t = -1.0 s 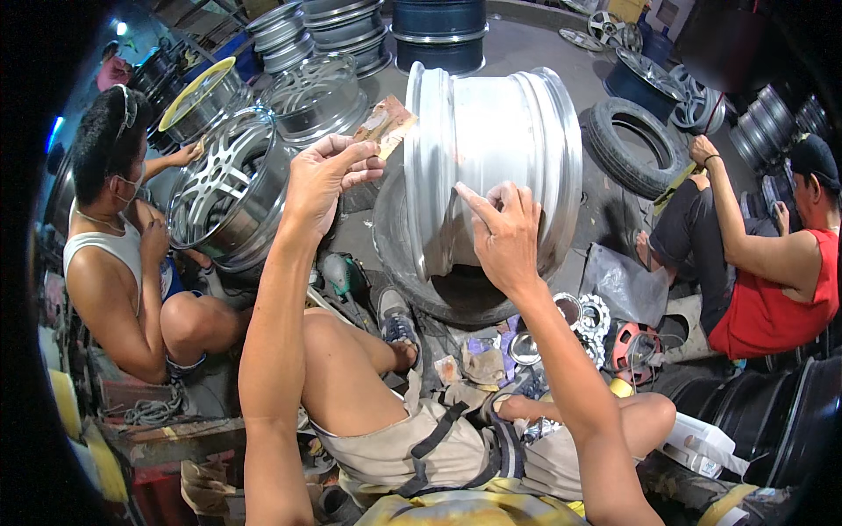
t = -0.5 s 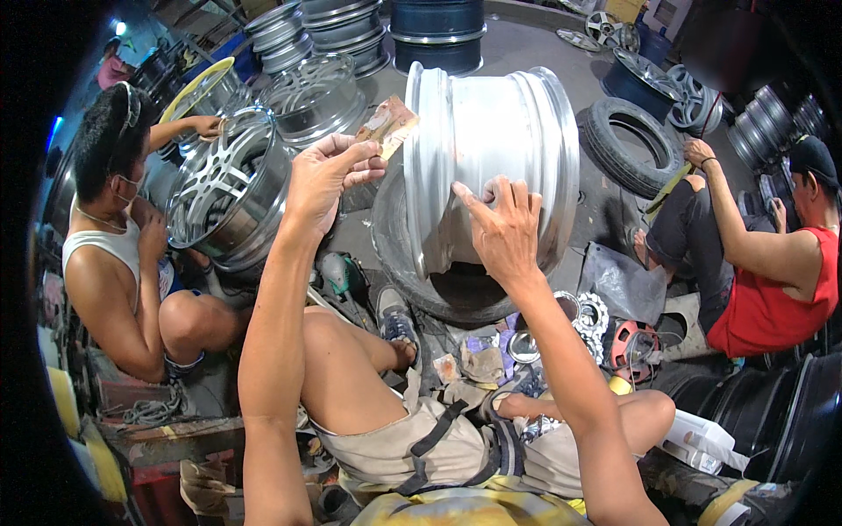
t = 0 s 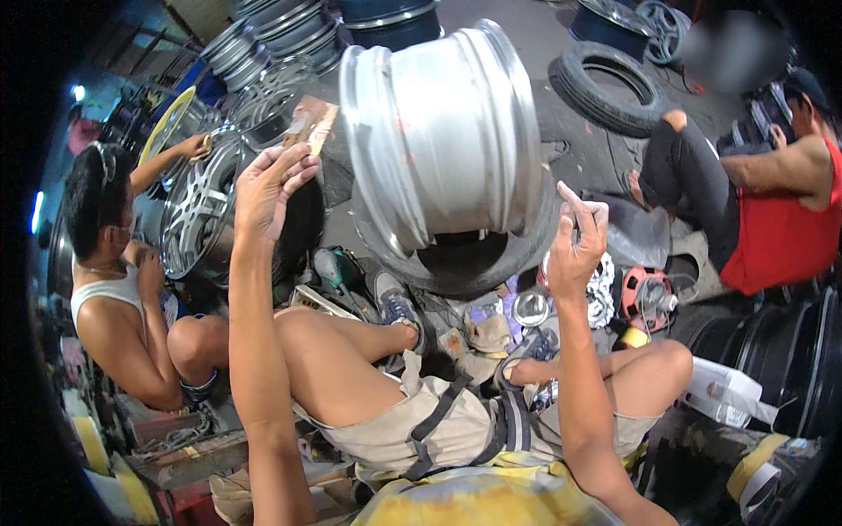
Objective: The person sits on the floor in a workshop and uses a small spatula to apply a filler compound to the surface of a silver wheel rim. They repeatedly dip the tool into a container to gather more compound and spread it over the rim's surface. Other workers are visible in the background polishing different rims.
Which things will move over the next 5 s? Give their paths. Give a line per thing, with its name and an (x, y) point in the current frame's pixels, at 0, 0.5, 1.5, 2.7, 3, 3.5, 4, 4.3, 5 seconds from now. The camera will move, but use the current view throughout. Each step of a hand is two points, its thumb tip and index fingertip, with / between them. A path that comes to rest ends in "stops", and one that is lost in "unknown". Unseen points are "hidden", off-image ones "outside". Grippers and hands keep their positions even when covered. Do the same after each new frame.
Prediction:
small filler-stained spatula card: (311, 125) (430, 137) (358, 118) (466, 236) (537, 308) (568, 240) (572, 220) (570, 219) (566, 217)
left hand: (296, 147)/(298, 146) (409, 149)/(403, 152) (337, 135)/(334, 140) (438, 231)/(435, 231) (528, 303)/(524, 300) (558, 250)/(559, 249) (570, 231)/(563, 228) (570, 226)/(564, 224) (486, 322)/(467, 322)
right hand: (563, 212)/(561, 187) (515, 213)/(504, 193) (439, 178)/(418, 158) (634, 238)/(632, 217) (626, 241)/(626, 224) (640, 253)/(639, 242) (641, 255)/(643, 242) (645, 254)/(646, 243) (630, 261)/(632, 250)

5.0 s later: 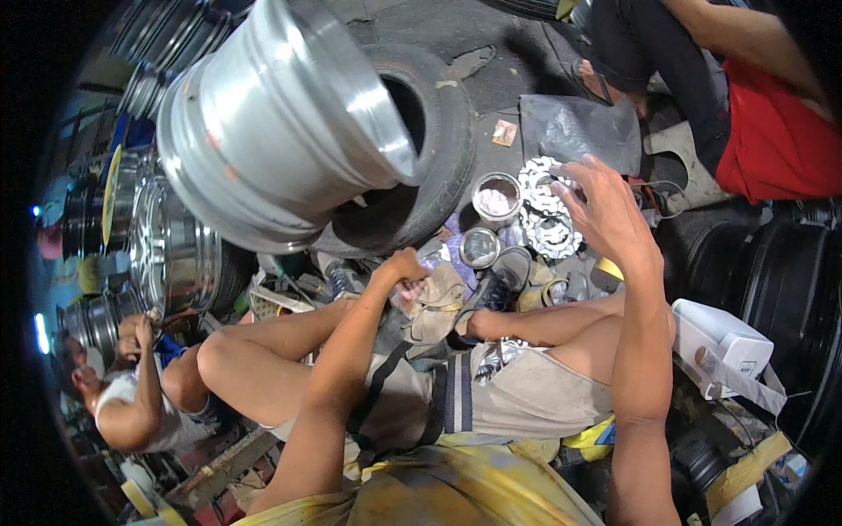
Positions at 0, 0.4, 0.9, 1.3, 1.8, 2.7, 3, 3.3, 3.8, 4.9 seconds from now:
beige cloth rag: (441, 292) (439, 284) (422, 268) (416, 252) (433, 249) (430, 253) (424, 254) (437, 247) (442, 274) (451, 291)
small pale card with orange stain: (405, 297) (405, 297) (405, 297) (405, 297) (405, 297) (405, 297) (405, 297) (405, 297) (405, 297) (408, 274)
left hand: (435, 274)/(417, 276) (431, 271)/(430, 277) (420, 233)/(442, 228) (447, 237)/(453, 226) (456, 244)/(462, 239) (446, 242)/(449, 248) (439, 235)/(448, 235) (449, 241)/(455, 241) (428, 268)/(419, 264) (408, 267)/(402, 268)
right hand: (564, 188)/(566, 170) (528, 207)/(529, 196) (464, 258)/(459, 243) (459, 270)/(456, 239) (462, 252)/(459, 239) (460, 244)/(456, 244) (440, 255)/(447, 257) (455, 253)/(469, 247) (459, 268)/(476, 265) (482, 277)/(478, 268)

